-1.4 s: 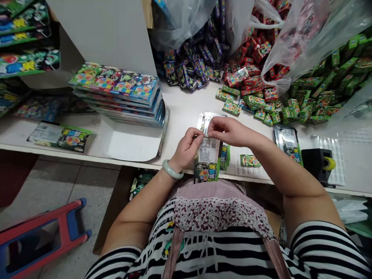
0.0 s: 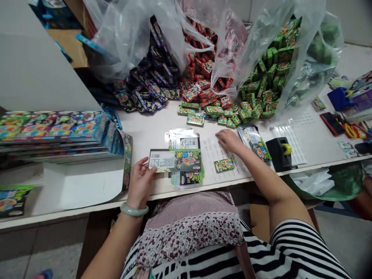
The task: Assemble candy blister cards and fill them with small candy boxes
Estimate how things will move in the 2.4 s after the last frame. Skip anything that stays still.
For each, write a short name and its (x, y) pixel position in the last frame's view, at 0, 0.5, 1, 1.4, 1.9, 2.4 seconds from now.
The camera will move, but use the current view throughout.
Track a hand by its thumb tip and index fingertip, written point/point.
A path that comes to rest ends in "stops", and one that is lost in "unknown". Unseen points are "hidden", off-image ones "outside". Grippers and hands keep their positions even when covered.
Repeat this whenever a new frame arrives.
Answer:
small green candy box: (195, 121) (194, 121) (186, 144) (183, 154) (208, 147) (203, 158)
left hand: (157, 165)/(148, 158) (152, 170)/(143, 161) (174, 150)/(173, 145) (180, 152)/(175, 146) (183, 173)/(183, 147) (182, 178)/(181, 151)
right hand: (219, 141)/(215, 136) (200, 126)/(198, 122) (189, 143)/(187, 142) (187, 164)/(183, 141) (209, 158)/(206, 140) (206, 168)/(193, 154)

